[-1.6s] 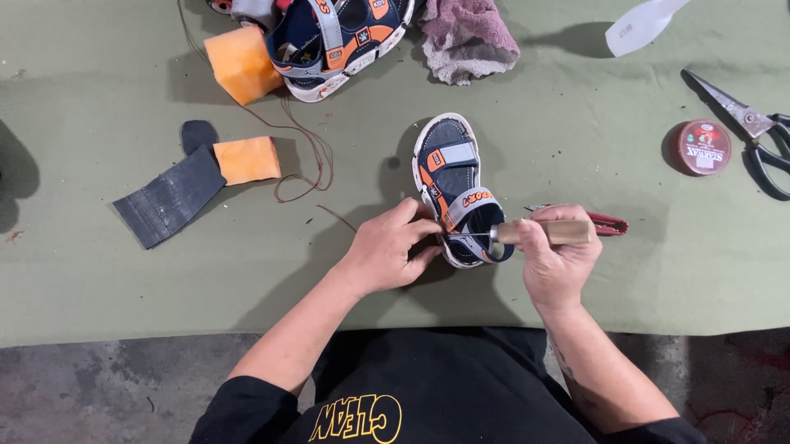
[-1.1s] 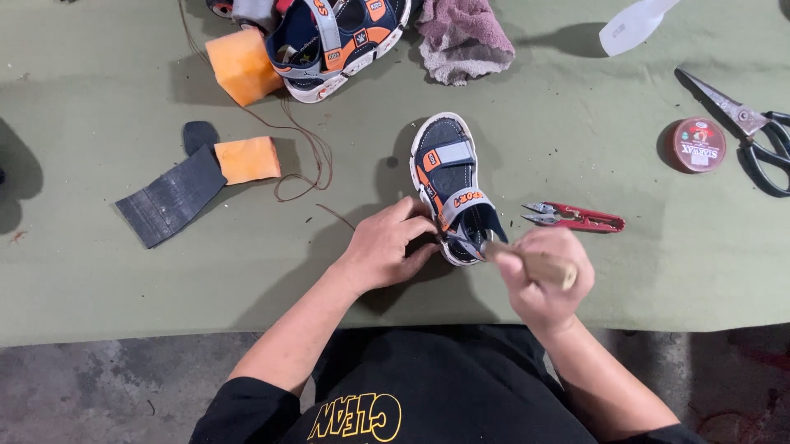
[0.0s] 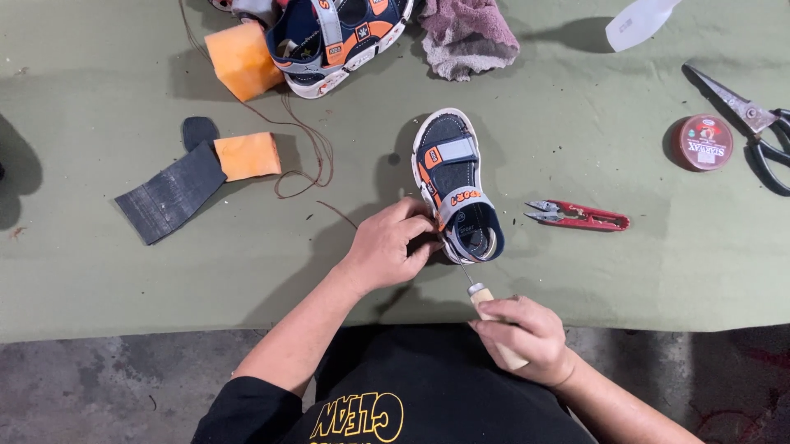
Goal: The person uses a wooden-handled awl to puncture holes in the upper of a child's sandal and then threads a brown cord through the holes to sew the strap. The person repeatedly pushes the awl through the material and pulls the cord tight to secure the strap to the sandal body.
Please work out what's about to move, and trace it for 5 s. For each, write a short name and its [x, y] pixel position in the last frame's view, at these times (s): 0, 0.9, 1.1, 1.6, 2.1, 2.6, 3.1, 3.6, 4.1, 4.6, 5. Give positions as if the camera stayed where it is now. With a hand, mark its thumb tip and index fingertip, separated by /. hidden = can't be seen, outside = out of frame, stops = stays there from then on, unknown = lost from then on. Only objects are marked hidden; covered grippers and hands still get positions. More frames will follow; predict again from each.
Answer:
wooden-handled awl: [489, 313] [519, 286] [508, 290] [510, 299] [502, 290] [510, 288] [517, 287] [512, 290] [485, 291] [462, 295] [459, 281]
left hand: [434, 243]/[433, 233] [436, 245]/[438, 229] [434, 245]/[438, 227] [434, 245]/[437, 230] [435, 246]/[438, 230] [435, 244]/[439, 229] [434, 243]/[439, 229] [470, 269]/[436, 230] [427, 253]/[418, 228] [407, 241]/[405, 225] [408, 241]/[405, 233]
right hand: [476, 322]/[482, 327] [524, 302]/[518, 281] [517, 300]/[508, 277] [527, 295]/[497, 283] [507, 302]/[497, 285] [516, 296]/[505, 291] [526, 297]/[523, 284] [515, 303]/[506, 284] [491, 299]/[477, 280] [471, 288]/[444, 295] [450, 291]/[456, 271]

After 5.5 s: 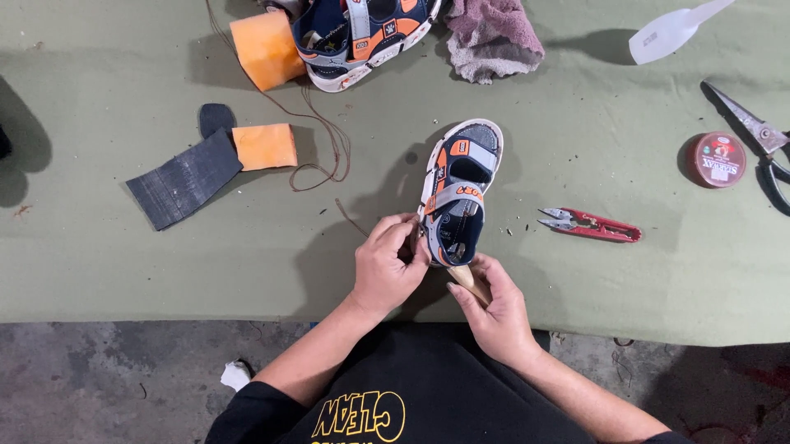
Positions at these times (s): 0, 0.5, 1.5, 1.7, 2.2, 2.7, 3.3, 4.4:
navy and orange child's sandal: [459, 192] [463, 192] [471, 187] [471, 187] [492, 188] [502, 182] [505, 180] [493, 172]
wooden-handled awl: [465, 279] [471, 283] [473, 282] [470, 285] [484, 291] [486, 289] [560, 277] [540, 235]
brown sewing cord: [352, 221] [352, 221] [350, 224] [350, 223] [347, 215] [347, 215] hidden [446, 224]
left hand: [421, 238]/[417, 223] [422, 231]/[420, 230] [422, 224]/[423, 228] [422, 223]/[424, 229] [461, 261]/[451, 234] [486, 210]/[444, 199] [453, 221]/[457, 197] [441, 187]/[438, 196]
right hand: [454, 286]/[458, 259] [469, 294]/[467, 270] [466, 298]/[471, 270] [464, 302]/[464, 265] [482, 304]/[473, 277] [477, 299]/[469, 279] [544, 289]/[558, 260] [510, 233]/[523, 238]

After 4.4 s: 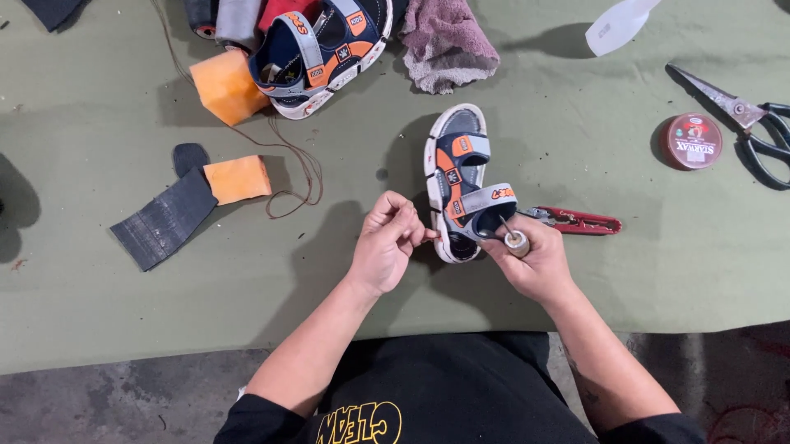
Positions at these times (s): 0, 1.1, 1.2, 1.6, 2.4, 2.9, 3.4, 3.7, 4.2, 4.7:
navy and orange child's sandal: [463, 183] [461, 178] [459, 179] [449, 186] [425, 176] stops
wooden-handled awl: [516, 241] [511, 238] [506, 241] [501, 243] [409, 237] [429, 233] [425, 220] stops
brown sewing cord: [422, 239] [362, 202] [360, 202] [356, 199] hidden hidden hidden hidden hidden hidden
left hand: [410, 205]/[408, 214] [447, 258]/[420, 239] [450, 258]/[418, 229] [413, 238]/[400, 218] [356, 195]/[368, 184] [392, 204]/[371, 182] [396, 205]/[375, 188] stops
right hand: [486, 241]/[500, 245] [476, 235]/[488, 243] [471, 240]/[480, 250] [463, 252]/[467, 235] [394, 235]/[397, 214] [408, 247]/[408, 198] [434, 237]/[429, 205] [437, 236]/[426, 202] [437, 234]/[425, 201] [436, 229]/[425, 202]

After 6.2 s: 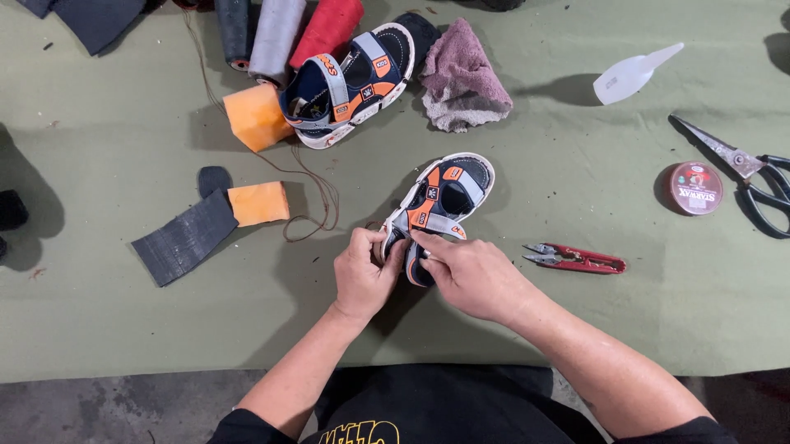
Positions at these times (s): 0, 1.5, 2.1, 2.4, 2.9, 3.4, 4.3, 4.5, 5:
navy and orange child's sandal: [437, 210] [437, 207] [440, 225] [428, 237] [426, 238] [426, 238] [421, 230] stops
brown sewing cord: hidden [387, 217] [383, 243] [377, 241] [380, 243] [383, 240] [346, 232] stops
left hand: [404, 245]/[382, 242] [401, 243]/[384, 238] [387, 237]/[395, 259] [381, 245]/[386, 249] [386, 243]/[383, 246] [387, 233]/[384, 240] [377, 258]/[362, 245] [370, 256]/[362, 246] [371, 260]/[369, 248]
right hand: [430, 263]/[411, 234] [426, 263]/[412, 238] [446, 288]/[427, 260] [435, 302]/[416, 275] [430, 303]/[410, 274] [431, 302]/[411, 275] [407, 299]/[397, 266] stops

